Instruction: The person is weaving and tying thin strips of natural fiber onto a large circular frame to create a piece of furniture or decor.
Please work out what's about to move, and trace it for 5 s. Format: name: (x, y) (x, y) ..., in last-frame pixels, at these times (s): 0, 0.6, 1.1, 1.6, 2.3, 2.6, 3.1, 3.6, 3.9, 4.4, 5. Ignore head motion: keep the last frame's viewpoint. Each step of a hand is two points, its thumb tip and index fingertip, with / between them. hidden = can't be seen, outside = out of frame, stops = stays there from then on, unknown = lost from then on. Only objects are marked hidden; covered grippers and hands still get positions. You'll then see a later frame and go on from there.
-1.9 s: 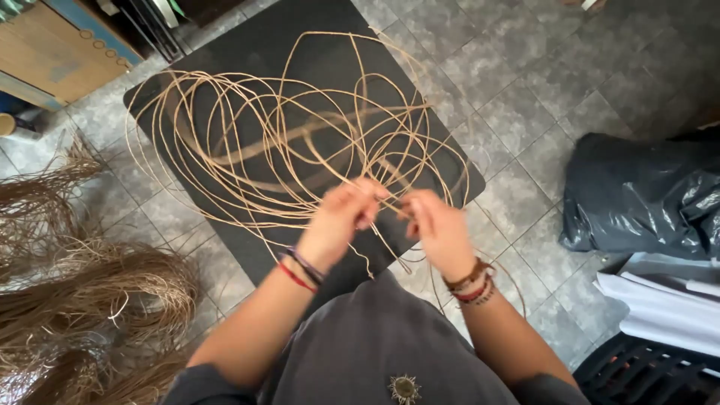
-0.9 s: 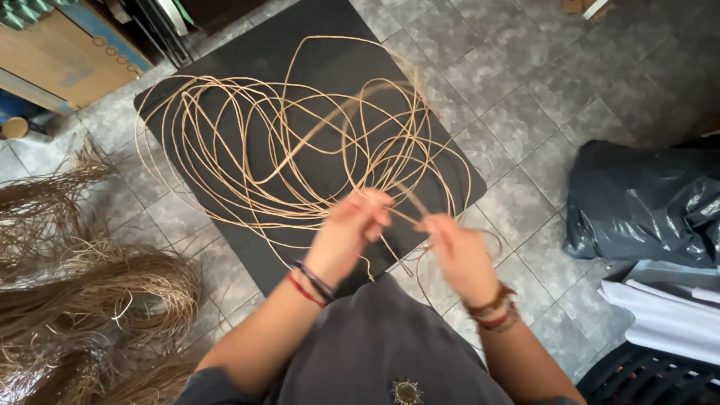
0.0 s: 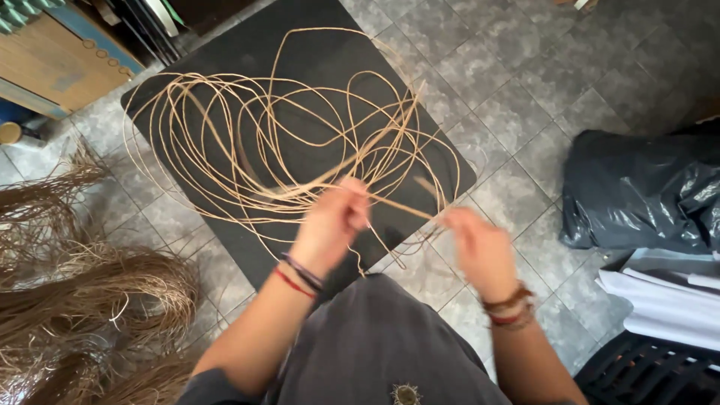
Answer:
thin tan fiber strand: (403, 208) (414, 232) (419, 268) (396, 329) outside outside outside outside outside outside outside
left hand: (356, 186)/(365, 196) (389, 205)/(415, 211) (398, 253)/(421, 256) (384, 350)/(390, 332) outside outside outside outside outside outside outside
right hand: (455, 222)/(444, 216) (442, 239)/(429, 243) (439, 277)/(428, 281) (405, 329)/(412, 331) outside outside outside outside outside outside outside

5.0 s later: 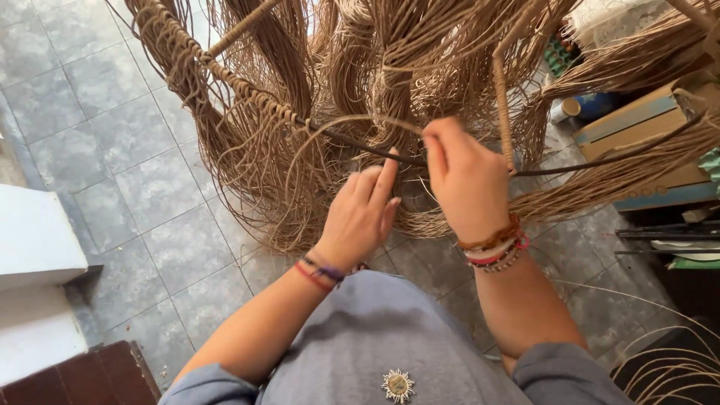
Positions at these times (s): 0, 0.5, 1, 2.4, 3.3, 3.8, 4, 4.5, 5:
thin tan fiber strand: (377, 119) (421, 184) (434, 182) (427, 186) (423, 182) (425, 189) (424, 187) (419, 177) (413, 191)
left hand: (397, 195)/(397, 156) (421, 231)/(415, 253) (438, 168)/(427, 157) (442, 230)/(396, 155) (336, 208)/(337, 200) (335, 223)/(335, 211) (402, 210)/(401, 206) (387, 209)/(421, 193) (337, 98)/(363, 156)
right hand: (431, 136)/(426, 137) (430, 211)/(418, 196) (441, 192)/(445, 180) (422, 198)/(417, 207) (429, 199)/(420, 207) (431, 200)/(420, 206) (422, 205)/(408, 207) (429, 205)/(420, 188) (424, 200)/(423, 201)

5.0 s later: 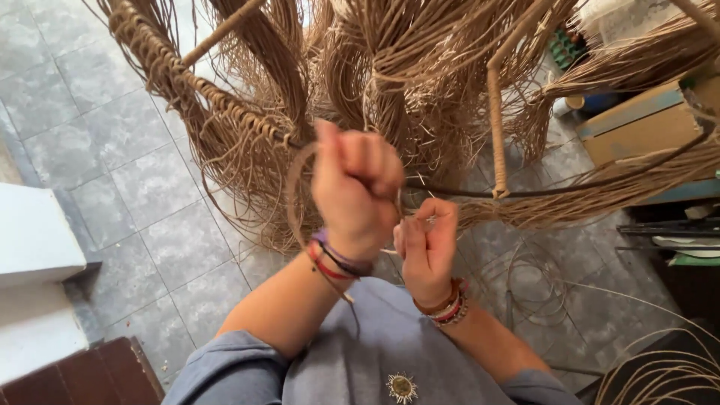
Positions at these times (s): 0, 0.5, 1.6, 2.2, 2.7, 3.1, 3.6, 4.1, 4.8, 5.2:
thin tan fiber strand: (401, 214) (394, 198) (377, 202) (299, 208) (251, 232) (324, 314) hidden hidden hidden hidden
left hand: (317, 120)/(347, 180) (284, 73)/(322, 123) (322, 205)/(323, 254) (294, 199)/(296, 205) (260, 213)/(289, 208) (313, 314)/(363, 308) outside outside outside outside
right hand: (414, 219)/(413, 219) (405, 232)/(389, 237) (400, 195)/(408, 188) (322, 167)/(330, 151) (291, 180)/(313, 141) (371, 383)/(390, 358) outside outside outside outside

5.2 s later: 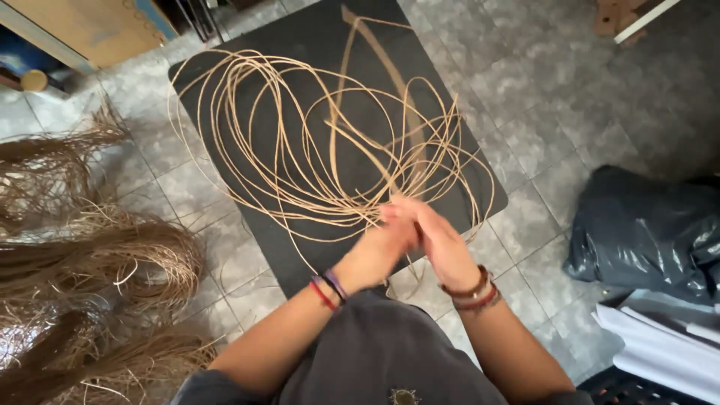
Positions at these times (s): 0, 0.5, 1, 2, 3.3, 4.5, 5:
thin tan fiber strand: (388, 180) (384, 187) (415, 189) (447, 211) (429, 263) (453, 371) outside
left hand: (414, 235)/(423, 238) (302, 112)/(319, 113) (413, 187)/(419, 188) (437, 214)/(435, 224) (372, 208)/(389, 228) (428, 395)/outside outside
right hand: (421, 208)/(389, 200) (444, 216)/(429, 228) (432, 201)/(419, 195) (461, 218)/(448, 218) (484, 288)/(470, 283) (491, 386)/(483, 397) (463, 398)/(457, 394)

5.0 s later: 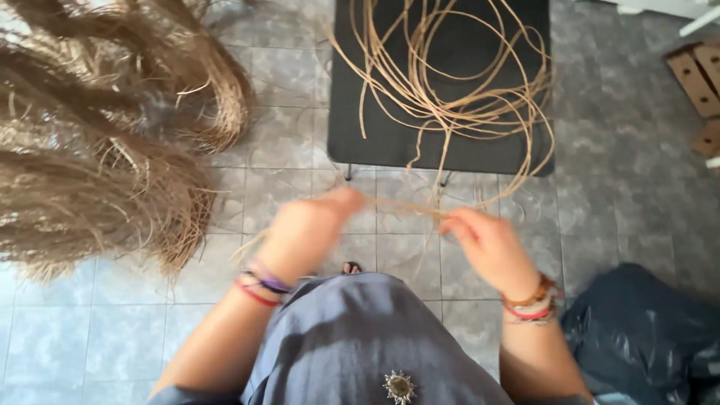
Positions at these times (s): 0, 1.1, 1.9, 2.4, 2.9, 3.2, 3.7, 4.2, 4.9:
thin tan fiber strand: (405, 207) (111, 181) outside outside outside outside outside outside outside
left hand: (341, 208)/(356, 203) (53, 238)/(47, 224) (2, 157)/outside outside outside outside outside outside outside
right hand: (450, 221)/(444, 225) (184, 158)/(197, 167) (1, 148)/(29, 144) outside outside outside outside outside outside

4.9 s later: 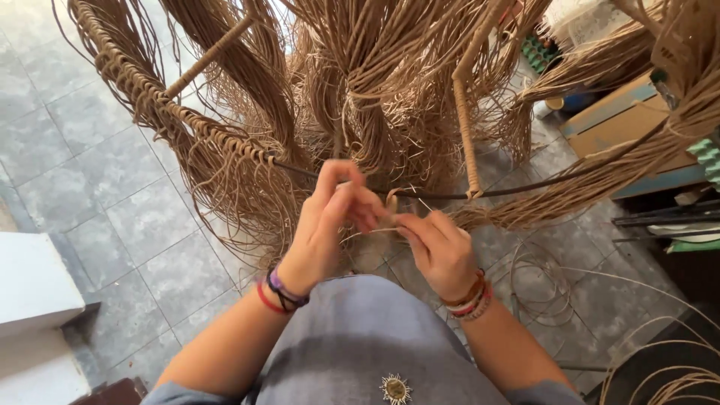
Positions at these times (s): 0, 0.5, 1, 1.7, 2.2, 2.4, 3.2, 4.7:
thin tan fiber strand: (390, 208) (390, 207) (391, 212) (385, 210) (385, 207) (386, 211) (385, 213) (366, 208)
left hand: (344, 187)/(363, 183) (308, 239)/(297, 227) (388, 258)/(353, 185) (371, 239)/(375, 183) (360, 223)/(356, 194) (374, 220)/(370, 211) (365, 232)/(362, 225) (277, 120)/(306, 170)
right hand: (403, 224)/(397, 218) (397, 222)/(392, 225) (392, 227)/(390, 224) (394, 224)/(386, 218) (394, 223)/(390, 221) (390, 219)/(385, 218) (389, 226)/(386, 223) (387, 234)/(374, 224)

